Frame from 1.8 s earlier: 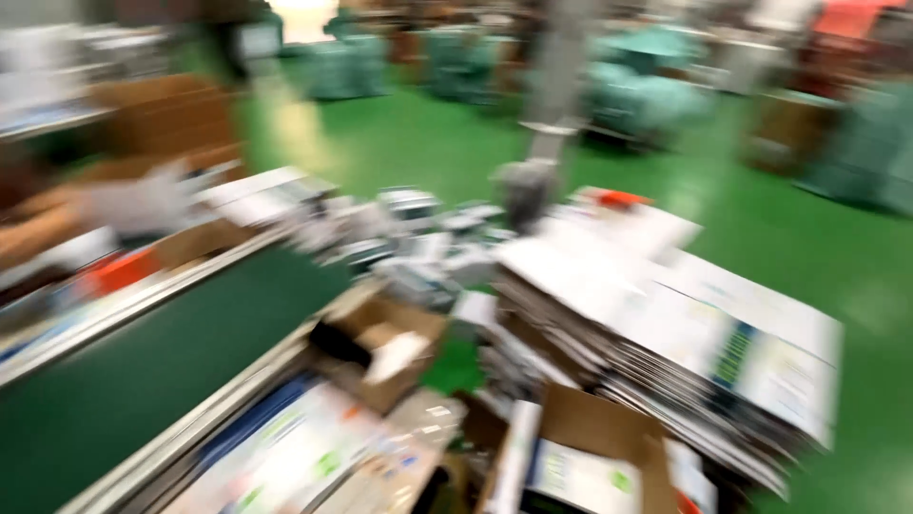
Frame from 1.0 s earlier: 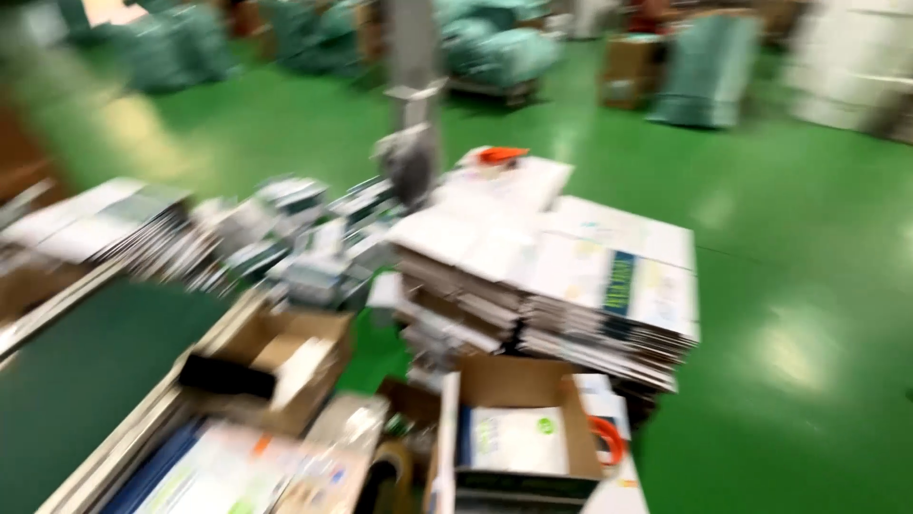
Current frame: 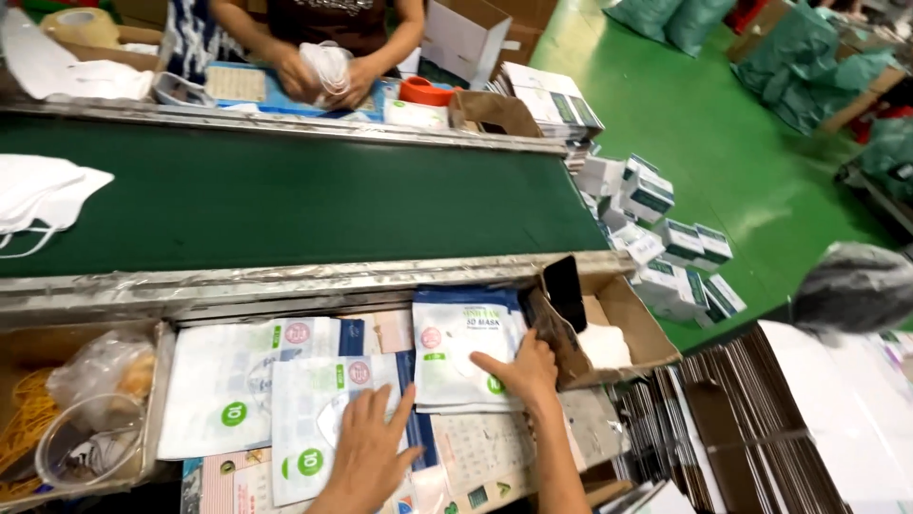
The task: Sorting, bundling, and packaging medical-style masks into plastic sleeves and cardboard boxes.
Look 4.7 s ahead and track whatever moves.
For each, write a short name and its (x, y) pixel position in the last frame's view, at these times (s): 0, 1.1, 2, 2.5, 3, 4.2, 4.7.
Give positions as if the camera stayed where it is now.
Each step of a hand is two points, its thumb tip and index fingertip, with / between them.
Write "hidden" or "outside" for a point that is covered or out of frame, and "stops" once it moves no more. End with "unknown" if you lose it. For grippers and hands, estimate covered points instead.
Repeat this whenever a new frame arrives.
stack of filled mask pouches: (465, 357) (485, 400) outside hidden hidden outside outside
white and blue mask pouch: (335, 421) (284, 383) stops
bundle of white masks: (43, 197) (43, 197) (43, 197) (43, 197) (284, 191) (494, 470) (463, 473)
left hand: (421, 451)/(410, 384) (473, 475)/(419, 351) (538, 501)/(520, 398) (354, 260)/(310, 183) (268, 221)/(263, 192) (457, 471)/(458, 414) (441, 474)/(441, 389)
right hand: (477, 364)/(533, 332) (479, 449)/(493, 409) outside outside/(650, 458) outside/(603, 474) (488, 454)/(536, 399) (442, 469)/(461, 396)

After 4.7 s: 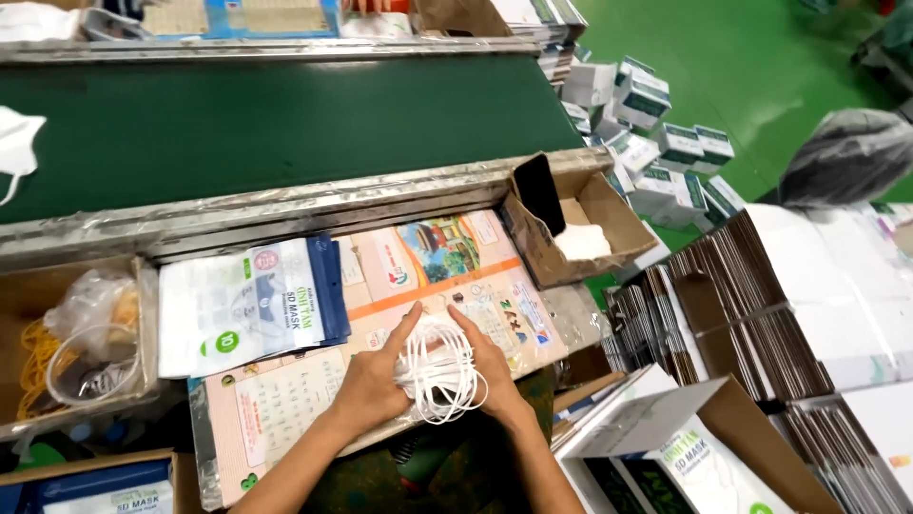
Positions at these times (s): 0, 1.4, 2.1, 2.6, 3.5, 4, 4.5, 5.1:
white and green cardboard mask box: (685, 460) (685, 460) (685, 460) (685, 460) (685, 460) (764, 484) (729, 473) (686, 481)
white and blue mask pouch: (250, 304) (364, 340) (538, 403) (731, 440) (823, 467) (713, 475) hidden hidden
bundle of white masks: (437, 368) (457, 329) (589, 360) hidden hidden hidden hidden hidden
left hand: (429, 379)/(419, 302) (425, 316)/(416, 263) (558, 393)/(561, 370) (728, 427)/(729, 418) (719, 357)/(732, 333) (672, 395)/(678, 390) (684, 484)/(685, 393) (669, 442)/(650, 382)
right hand: (432, 375)/(443, 310) (457, 338)/(463, 310) (583, 410)/(574, 386) (742, 436)/(760, 436) (835, 494)/(862, 461) outside (731, 465)/(731, 457) outside

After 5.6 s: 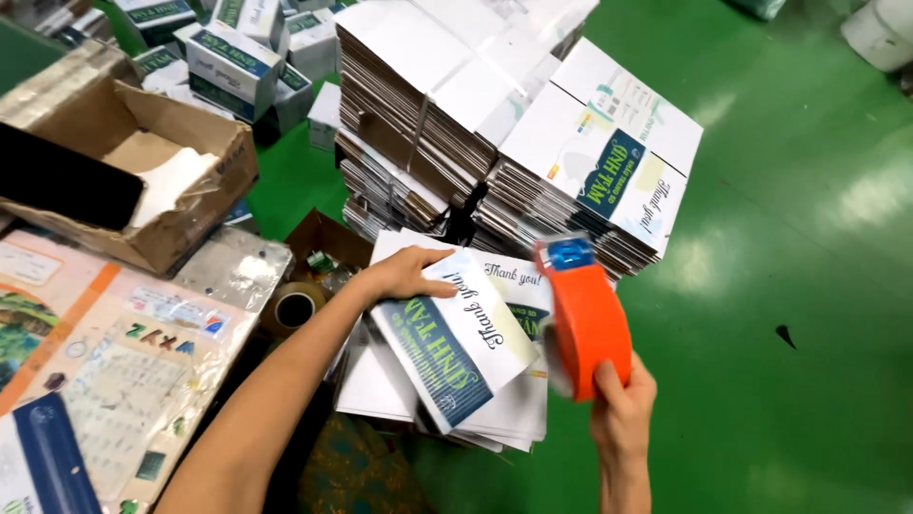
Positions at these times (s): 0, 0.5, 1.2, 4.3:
white and green cardboard mask box: (449, 340) (430, 341) (429, 341) hidden
orange tape dispenser: (585, 321) (484, 337) (482, 346) hidden
left hand: (451, 293)/(451, 252) (445, 237)/(442, 264) (420, 243)/(406, 252) outside
right hand: (600, 364)/(596, 343) (517, 380)/(506, 350) (516, 374)/(507, 352) (361, 306)/(365, 281)

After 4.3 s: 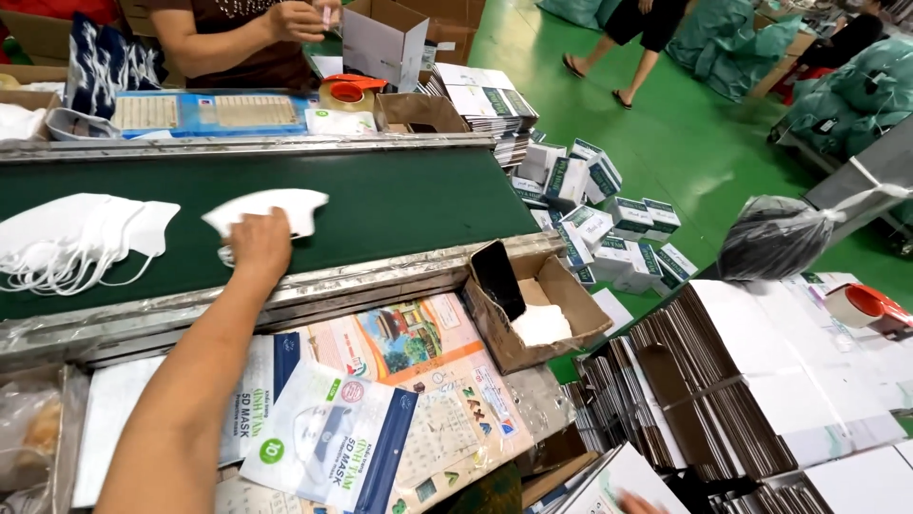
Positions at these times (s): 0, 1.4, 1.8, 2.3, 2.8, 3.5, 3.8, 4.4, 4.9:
white and blue mask pouch: (331, 435) (331, 435) (331, 435) (325, 427) (362, 388) (425, 411) (447, 493) (461, 458) (419, 375)
bundle of white masks: (267, 217) (448, 431) (463, 478) (489, 429) (429, 417) (421, 446) (474, 466) hidden hidden
left hand: (283, 231)/(273, 217) (451, 475)/(440, 416) (456, 499)/(466, 470) (395, 443)/(387, 430) (363, 393)/(361, 376) (444, 449)/(431, 375) (464, 491)/(463, 395) (473, 454)/(473, 442) (377, 324)/(386, 324)
right hand: (591, 503)/(600, 481) (452, 470)/(468, 405) (438, 476)/(455, 397) (471, 458)/(482, 428) (435, 431)/(446, 398) (447, 451)/(445, 416) (480, 485)/(477, 477) (488, 459)/(490, 438) (442, 403)/(493, 338)

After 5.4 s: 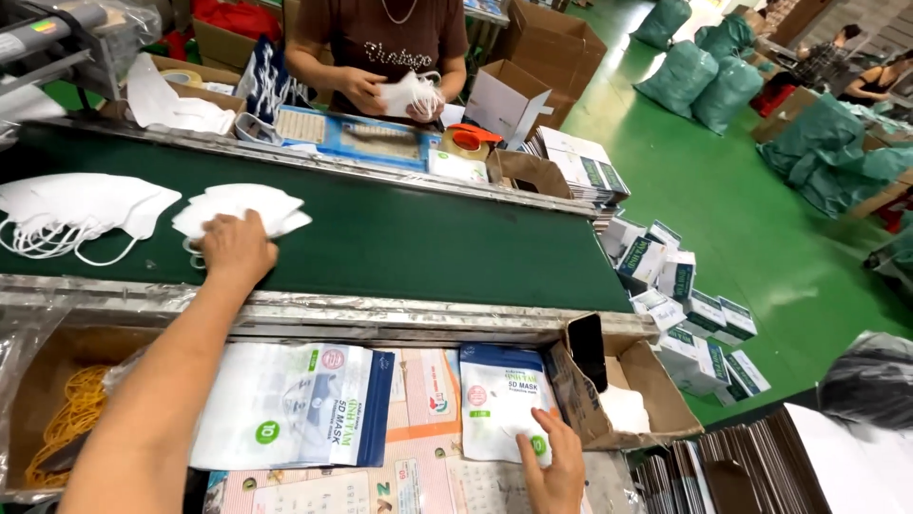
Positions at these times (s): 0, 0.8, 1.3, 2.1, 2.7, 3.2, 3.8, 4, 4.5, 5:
bundle of white masks: (240, 214) outside (518, 483) outside (531, 502) (519, 497) outside hidden hidden hidden
white and blue mask pouch: (292, 405) (292, 405) (292, 405) (292, 405) (332, 412) (410, 473) outside outside outside (489, 405)
left hand: (267, 242)/(249, 223) (431, 484)/(438, 448) (469, 505)/(470, 478) outside (399, 421)/(387, 412) (428, 455)/(437, 433) outside/(516, 466) outside/(510, 501) outside (455, 341)/(445, 297)
right hand: (520, 440)/(540, 410) outside/(600, 493) (508, 503)/(564, 470) outside/(476, 469) (481, 503)/(500, 467) (462, 489)/(479, 462) outside outside outside (499, 428)/(555, 385)

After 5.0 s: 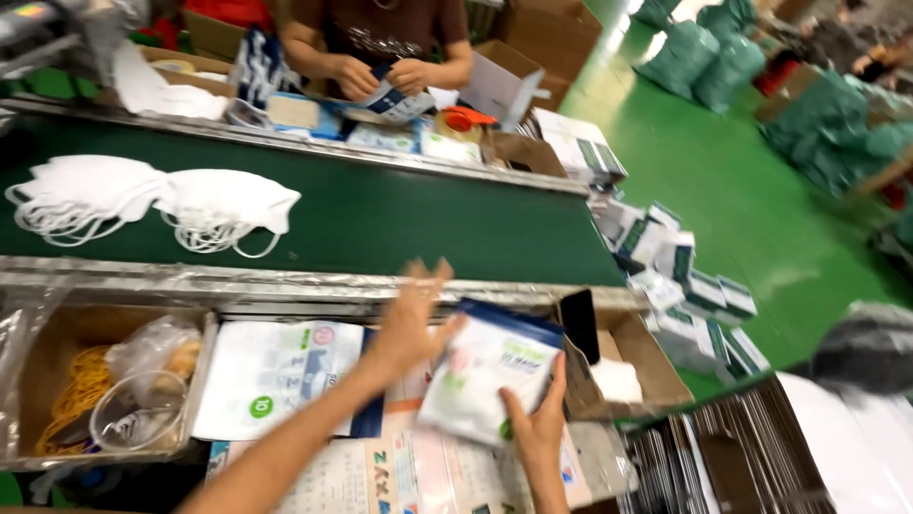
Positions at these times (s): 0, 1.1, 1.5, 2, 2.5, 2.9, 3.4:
white and blue mask pouch: (489, 374) (509, 373) stops
bundle of white masks: (228, 207) (557, 483) (562, 472) (507, 495) (497, 488) (524, 460) (506, 466)
white and blue mask pouch: (282, 378) (282, 378) (282, 378) (282, 378) (282, 378) (359, 396) (411, 448)
left hand: (455, 310)/(444, 267) (445, 441)/(466, 435) outside/(483, 455) (462, 509)/(460, 454) (446, 453)/(454, 435) (414, 420)/(408, 410) (421, 423)/(420, 387)
right hand: (500, 396)/(554, 354) (530, 467)/(529, 425) (533, 456)/(546, 434) (460, 500)/(474, 455) (452, 494)/(463, 442) (468, 465)/(484, 435) (449, 455)/(473, 418)

